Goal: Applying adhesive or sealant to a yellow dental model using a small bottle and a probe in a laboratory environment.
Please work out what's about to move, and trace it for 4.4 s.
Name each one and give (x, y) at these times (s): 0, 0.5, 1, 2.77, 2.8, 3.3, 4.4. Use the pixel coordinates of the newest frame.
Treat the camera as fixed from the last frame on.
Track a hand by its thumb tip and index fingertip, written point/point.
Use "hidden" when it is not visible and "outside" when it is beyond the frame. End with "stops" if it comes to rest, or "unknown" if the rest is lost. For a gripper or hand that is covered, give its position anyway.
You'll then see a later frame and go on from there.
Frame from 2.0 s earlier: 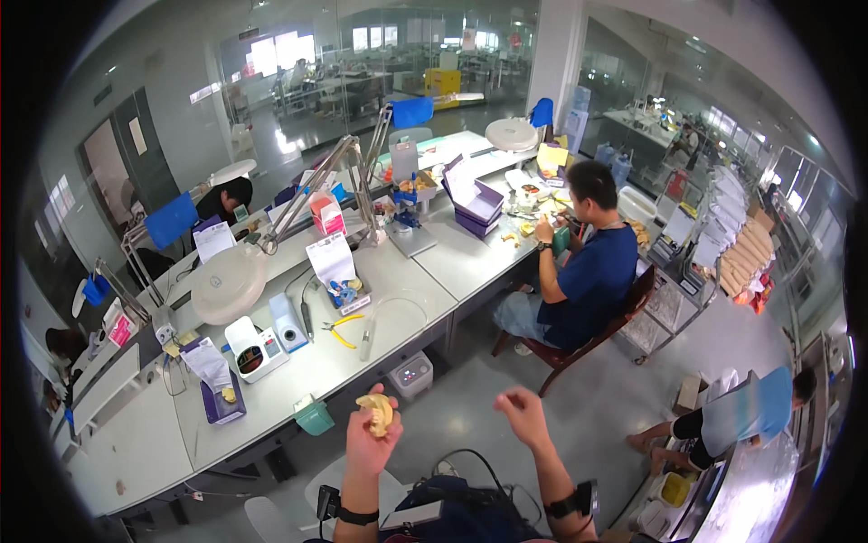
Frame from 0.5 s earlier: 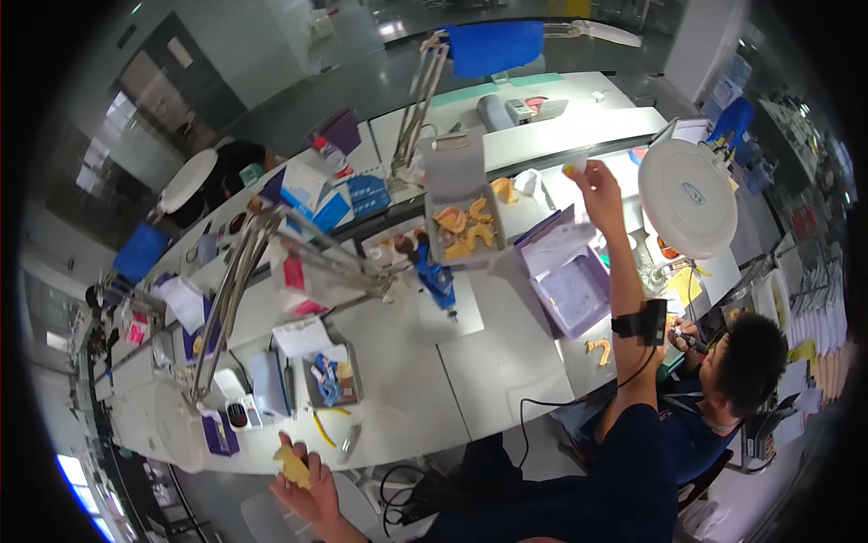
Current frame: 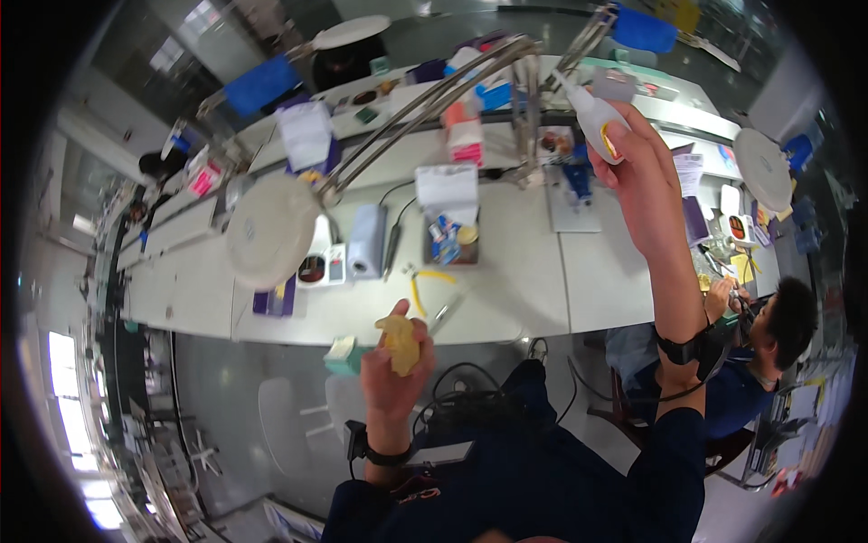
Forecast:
yellow dental model: (399, 343) (322, 432) (320, 434) (327, 428) stops
small white adhesive bottle with nozzle: (598, 122) (393, 289) (380, 337) (333, 413) (333, 411) (325, 413) (334, 414)
left hand: (381, 350)/(407, 301) (308, 443)/(324, 395) (307, 446)/(324, 396) (296, 426)/(332, 378) (296, 425)/(333, 378) (295, 428)/(328, 380) (300, 430)/(333, 386)
right hand: (619, 123)/(593, 113) (402, 291)/(379, 233) (385, 352)/(362, 269) (328, 403)/(326, 381) (329, 402)/(326, 381) (315, 403)/(318, 380) (323, 405)/(329, 384)

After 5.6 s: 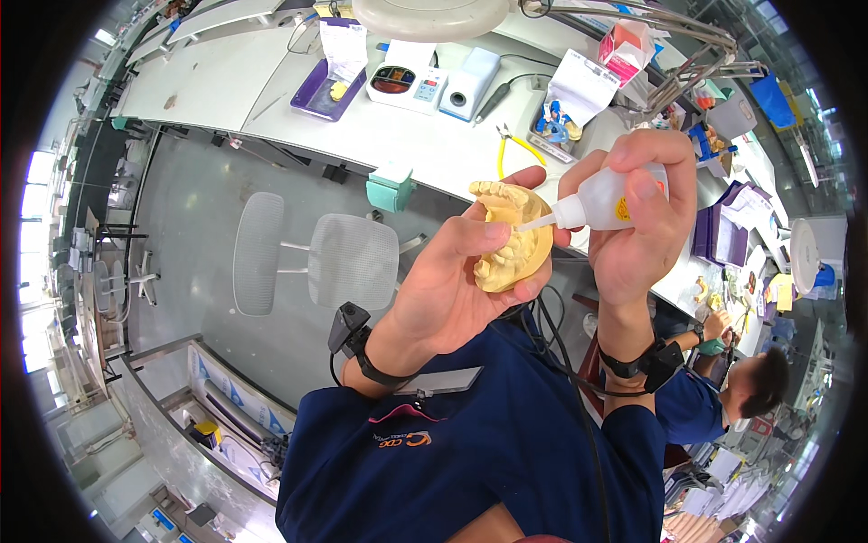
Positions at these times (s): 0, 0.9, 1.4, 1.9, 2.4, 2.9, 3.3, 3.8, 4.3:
yellow dental model: (513, 236) (514, 241) (508, 249) (510, 253) stops
small white adhesive bottle with nozzle: (608, 198) (609, 209) (604, 221) (606, 230) (607, 231) (609, 232) (603, 237) (620, 220) (634, 211)
left hand: (479, 216)/(543, 174) (479, 220)/(544, 177) (481, 234)/(540, 183) (476, 233)/(545, 189) (486, 237)/(540, 191) (479, 229)/(544, 189) (484, 237)/(539, 194) (480, 240)/(537, 194) (477, 230)/(535, 189)
right hand: (637, 172)/(620, 154) (642, 183)/(623, 165) (643, 195)/(624, 173) (652, 203)/(630, 175) (652, 214)/(630, 182) (649, 219)/(632, 186) (638, 228)/(624, 196) (661, 202)/(637, 174) (672, 196)/(651, 169)

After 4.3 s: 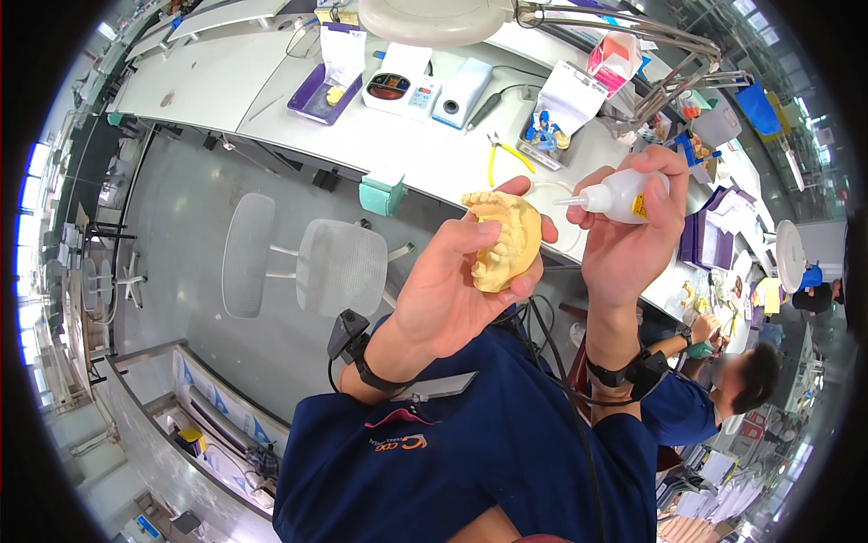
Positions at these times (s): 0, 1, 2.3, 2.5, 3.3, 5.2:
yellow dental model: (505, 240) (490, 216) (489, 226) (488, 223) (495, 242) hidden
small white adhesive bottle with nozzle: (623, 197) (643, 194) (631, 193) (633, 194) (609, 219) (607, 223)
left hand: (478, 212)/(530, 180) (528, 270)/(441, 152) (513, 264)/(479, 185) (514, 263)/(478, 183) (521, 286)/(470, 171) unknown
right hand: (658, 180)/(637, 159) (669, 185)/(650, 171) (661, 188)/(640, 163) (662, 191)/(639, 165) (629, 190)/(618, 180) (624, 192)/(618, 180)

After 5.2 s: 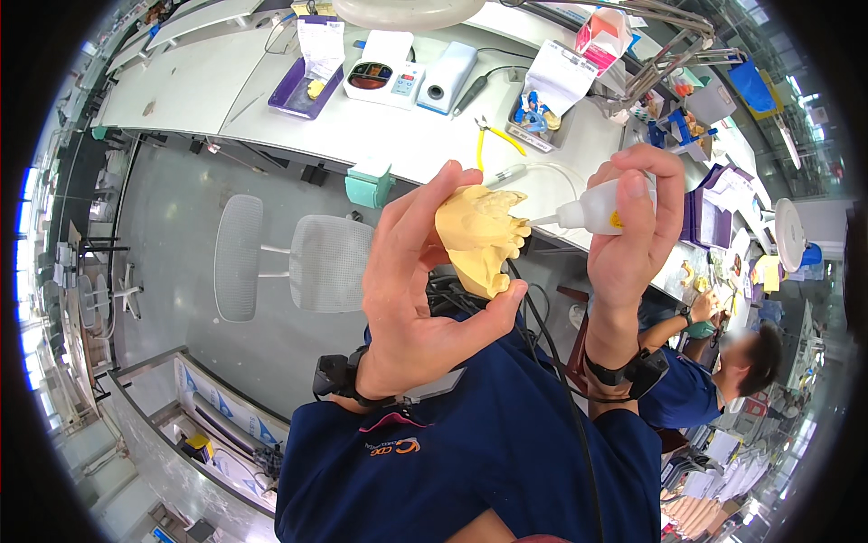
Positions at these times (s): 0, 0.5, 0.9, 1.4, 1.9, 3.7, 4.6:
yellow dental model: hidden hidden hidden (468, 240) (510, 175) (626, 95) outside
small white adhesive bottle with nozzle: (606, 208) (604, 207) (606, 206) (597, 204) (613, 167) hidden hidden
right hand: (623, 174)/(616, 161) (624, 173)/(612, 159) (626, 172)/(614, 159) (614, 172)/(602, 160) (614, 170)/(610, 149) (706, 132)/(706, 133) (396, 308)/(394, 301)

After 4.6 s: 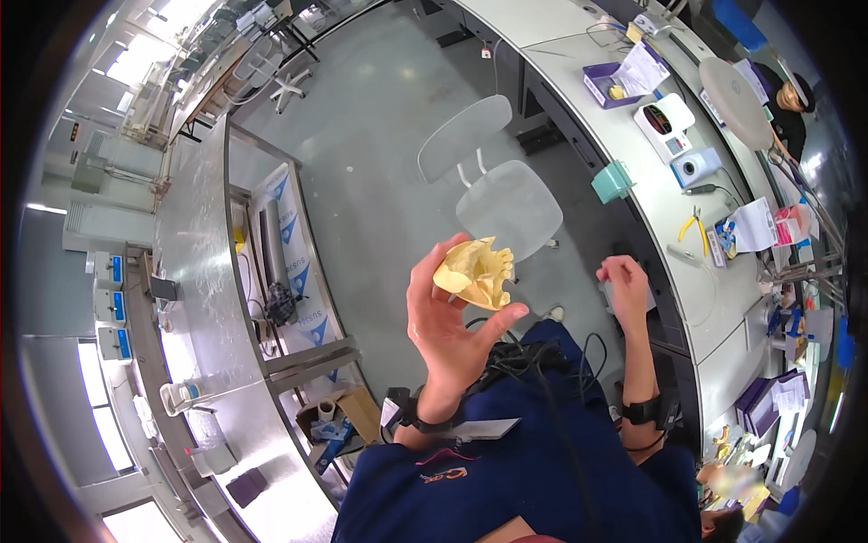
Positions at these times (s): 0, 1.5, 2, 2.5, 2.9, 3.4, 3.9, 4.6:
yellow dental model: (475, 273) (562, 131) (566, 158) (611, 128) (629, 146) stops
left hand: (527, 308)/(445, 242) (524, 189)/(538, 140) (545, 179)/(558, 168) (585, 130)/(591, 131) (614, 146)/(614, 150) (613, 137)/(609, 137) (619, 131)/(619, 134) (628, 161)/(641, 133)
right hand: (607, 263)/(606, 258) (535, 189)/(617, 172) (563, 220)/(612, 205) (679, 320)/(665, 317) (657, 316)/(648, 315) (649, 234)/(631, 232) (658, 244)/(646, 240) (661, 261)/(655, 266)

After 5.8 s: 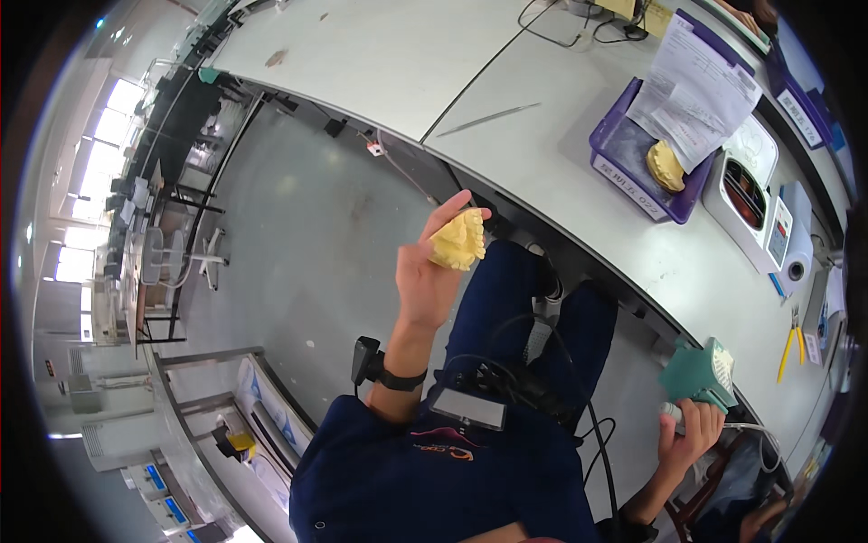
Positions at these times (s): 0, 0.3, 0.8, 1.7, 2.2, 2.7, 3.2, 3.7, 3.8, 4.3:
yellow dental model: (458, 239) (445, 247) (439, 253) (451, 267) (460, 265) (456, 261) (450, 276) (484, 275) (495, 262) (489, 259)
left hand: (427, 235)/(469, 195) (423, 240)/(447, 209) (416, 248)/(439, 217) (432, 254)/(454, 227) (435, 248)/(458, 225) (428, 243)/(457, 224) (424, 258)/(452, 240) (459, 248)/(490, 235) (467, 236)/(499, 223) (463, 235)/(498, 222)

